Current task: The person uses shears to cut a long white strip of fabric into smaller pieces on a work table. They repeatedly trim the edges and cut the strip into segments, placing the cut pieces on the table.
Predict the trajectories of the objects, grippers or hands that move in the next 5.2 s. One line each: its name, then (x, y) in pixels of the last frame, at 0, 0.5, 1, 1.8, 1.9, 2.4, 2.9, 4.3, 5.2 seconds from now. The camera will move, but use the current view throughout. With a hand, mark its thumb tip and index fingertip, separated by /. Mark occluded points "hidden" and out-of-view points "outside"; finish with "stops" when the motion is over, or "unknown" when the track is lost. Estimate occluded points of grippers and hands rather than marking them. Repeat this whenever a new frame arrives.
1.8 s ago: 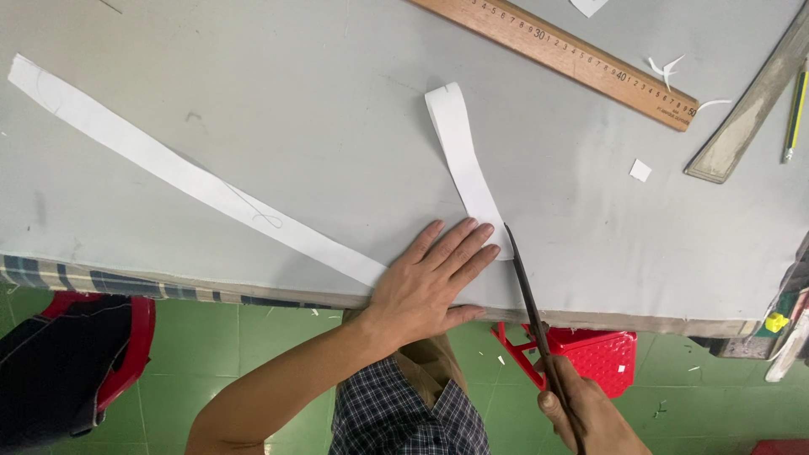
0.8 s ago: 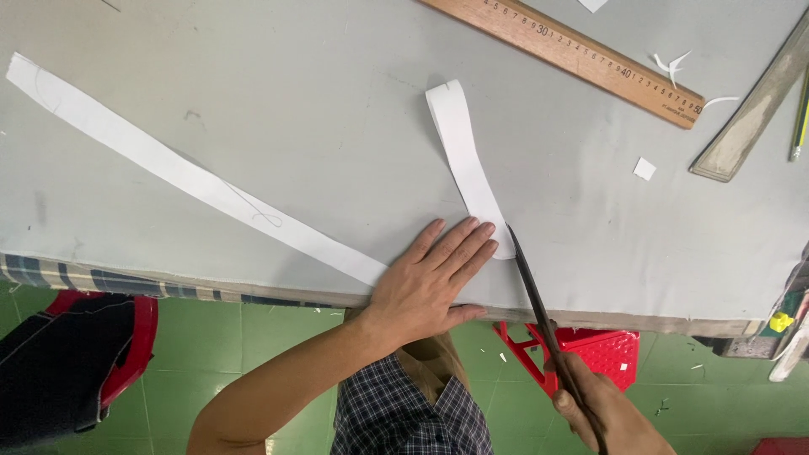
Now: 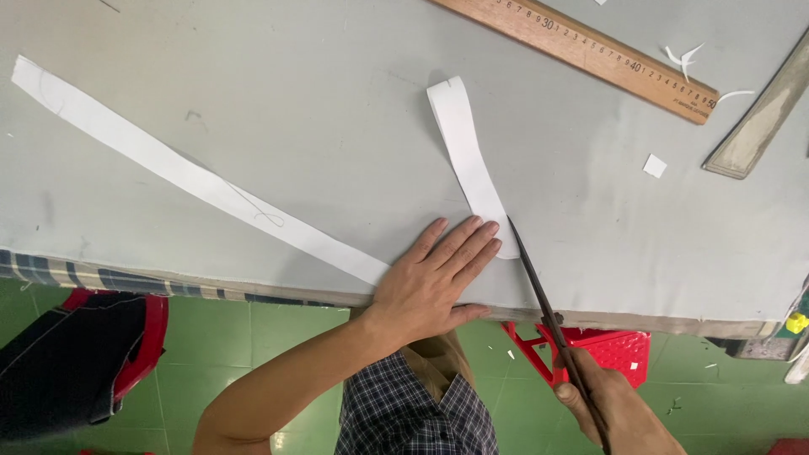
large dark tailor's shears: (552, 321) (595, 223) (565, 188) (573, 187) (573, 187) (572, 190) (571, 190) (537, 361) (533, 344)
left hand: (495, 313)/(501, 239) (497, 307)/(514, 235) (496, 306)/(514, 238) (499, 302)/(514, 238) (498, 303)/(512, 238) (492, 290)/(499, 216) (485, 279)/(491, 205) (493, 316)/(504, 246) (490, 314)/(503, 245)
right hand: (558, 382)/(544, 364) (541, 284)/(566, 268) (508, 253)/(557, 241) (524, 247)/(560, 242) (525, 248)/(561, 242) (507, 251)/(559, 243) (508, 251)/(561, 241) (540, 439)/(540, 403) (540, 412)/(523, 388)

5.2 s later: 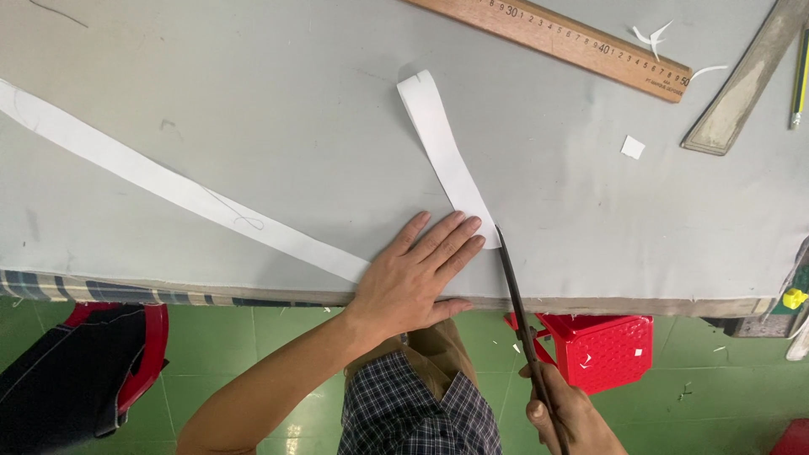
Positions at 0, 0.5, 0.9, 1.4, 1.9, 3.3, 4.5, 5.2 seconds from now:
large dark tailor's shears: (525, 334) (523, 334) (524, 333) (532, 333) (530, 327) (532, 319) (681, 357) outside
folded white fabric strip with rounded end: (446, 159) (446, 160) (445, 159) (446, 159) (448, 159) (445, 160) (441, 138) hidden
left hand: (476, 305)/(484, 235) (476, 307)/(484, 236) (476, 305)/(484, 236) (476, 306)/(484, 236) (476, 304)/(485, 236) (474, 305)/(482, 236) (462, 210)/(502, 162) unknown
right hand: (533, 401)/(518, 378) (528, 399)/(517, 376) (530, 398)/(520, 380) (547, 399)/(527, 379) (538, 392)/(527, 373) (541, 383)/(536, 361) (620, 445)/(613, 396) outside

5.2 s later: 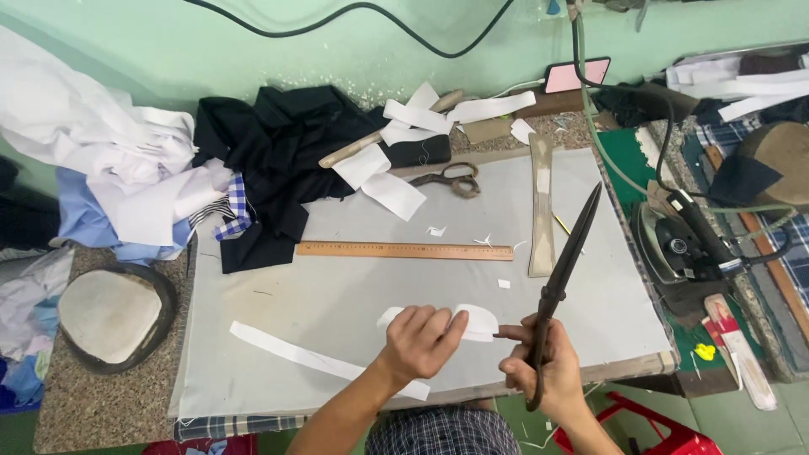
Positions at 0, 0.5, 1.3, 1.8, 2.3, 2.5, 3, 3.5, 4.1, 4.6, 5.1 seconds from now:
large dark tailor's shears: (551, 294) (497, 239) (515, 198) (506, 198) (491, 219) (486, 247) (429, 275) (422, 285) (426, 283) stops
folded white fabric strip with rounded end: (440, 318) (447, 303) (387, 256) (391, 273) (385, 279) (364, 262) (344, 246) (355, 253) stops
left hand: (455, 316)/(462, 316) (459, 376)/(472, 356) (392, 246)/(417, 238) (401, 264)/(430, 261) (417, 269)/(419, 267) (395, 246)/(408, 243) (371, 231)/(378, 216) (384, 242)/(387, 242) (389, 241)/(395, 238) (388, 243)/(389, 241) (387, 244)/(389, 246)
right hand: (504, 362)/(526, 332) (451, 310)/(469, 283) (481, 253)/(489, 242) (455, 271)/(478, 246) (448, 298)/(467, 258) (459, 338)/(455, 266) (432, 333)/(418, 305) (432, 352)/(415, 321) (423, 352)/(414, 310) (424, 346)/(423, 318) (422, 345)/(425, 320)

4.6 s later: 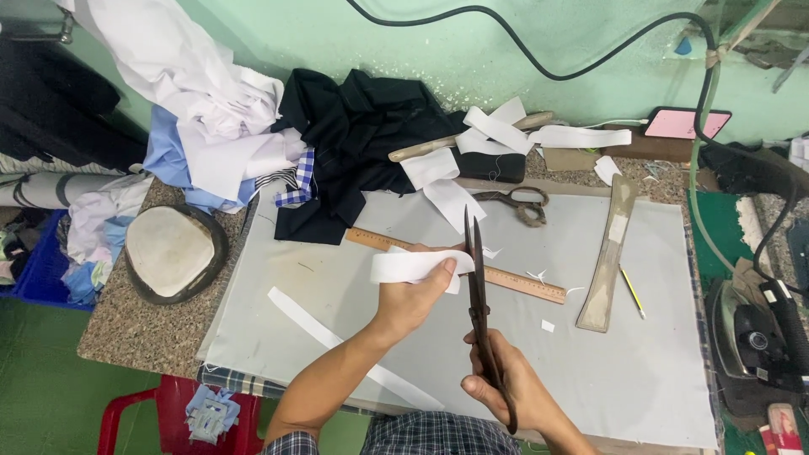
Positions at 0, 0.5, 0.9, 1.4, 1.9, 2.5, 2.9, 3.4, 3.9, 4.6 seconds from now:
left hand: (451, 263)/(450, 260) (450, 265)/(450, 266) (449, 266)/(453, 260) (449, 262)/(450, 264) (446, 264)/(446, 266) (447, 263)/(449, 260) (445, 263)/(446, 264) (446, 263)/(436, 278) stops
right hand: (462, 380)/(463, 347) (459, 376)/(465, 349) (459, 377)/(465, 350) (461, 378)/(464, 349) (461, 373)/(466, 349) (462, 373)/(468, 350) (464, 372)/(471, 352) (468, 373)/(474, 354) (469, 371)/(477, 353) (476, 367)/(482, 351)

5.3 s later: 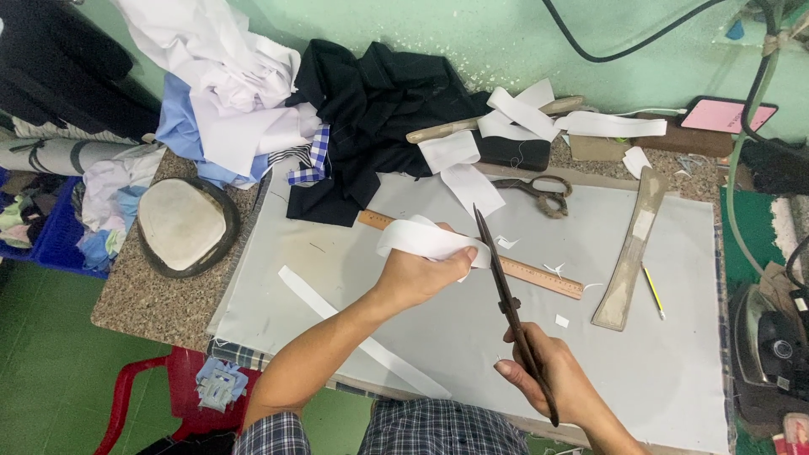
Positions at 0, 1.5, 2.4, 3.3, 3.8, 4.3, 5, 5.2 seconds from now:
large dark tailor's shears: (508, 306) (513, 305) (514, 306) (515, 308) (517, 309) (518, 311) (536, 330) (538, 338)
folded white fabric strip with rounded end: (432, 241) (433, 231) (431, 229) (429, 229) (429, 229) (430, 229) (416, 272) (422, 312)
left hand: (473, 250)/(463, 261) (471, 250)/(457, 248) (468, 252)/(447, 261) (462, 255)/(447, 263) (462, 258)/(453, 253) (461, 259)/(456, 263) (438, 280)/(445, 284) (451, 314)/(457, 316)
right hand: (497, 364)/(504, 346) (508, 360)/(516, 346) (513, 362)/(519, 347) (516, 364)/(526, 350) (518, 365)/(528, 351) (519, 366)/(527, 350) (534, 383)/(541, 370) (534, 385)/(551, 372)

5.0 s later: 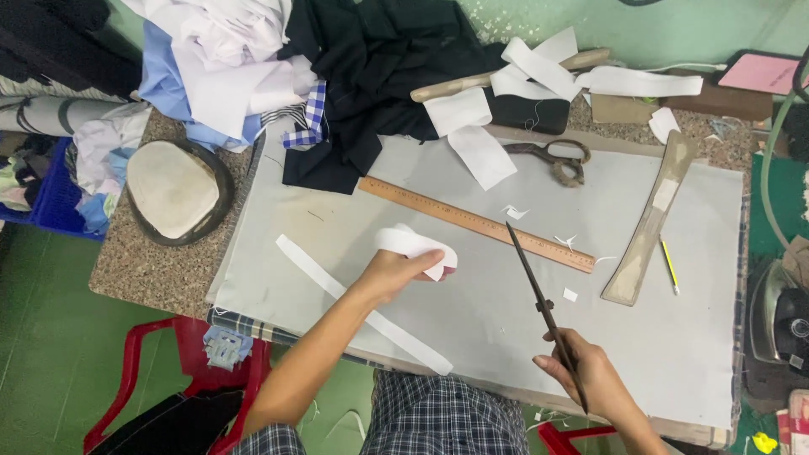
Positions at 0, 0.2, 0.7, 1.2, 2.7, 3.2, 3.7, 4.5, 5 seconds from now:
large dark tailor's shears: (544, 306) (544, 311) (555, 303) (559, 300) (567, 301) (568, 302) (568, 300) (574, 306) (614, 312)
folded white fabric strip with rounded end: (418, 246) (424, 284) (453, 294) (444, 294) (515, 322) (572, 91) stops
long white fabric strip: (359, 308) (359, 308) (359, 308) (359, 308) (359, 308) (359, 308) (361, 313) (464, 323) (484, 346)
left hand: (441, 254)/(449, 258) (454, 286)/(461, 288) (491, 345)/(488, 335) (481, 354)/(478, 314) (561, 310)/(564, 301) (486, 249)/(482, 233) (379, 301)/(378, 286) (487, 329)/(490, 324) (474, 381)/(458, 390)
right hand: (538, 360)/(546, 346) (538, 359)/(555, 345) (544, 340)/(567, 313) (540, 336)/(572, 316) (554, 335)/(578, 313) (553, 333)/(579, 315) (549, 333)/(580, 320) (530, 350)/(543, 341) (532, 349)/(571, 336)

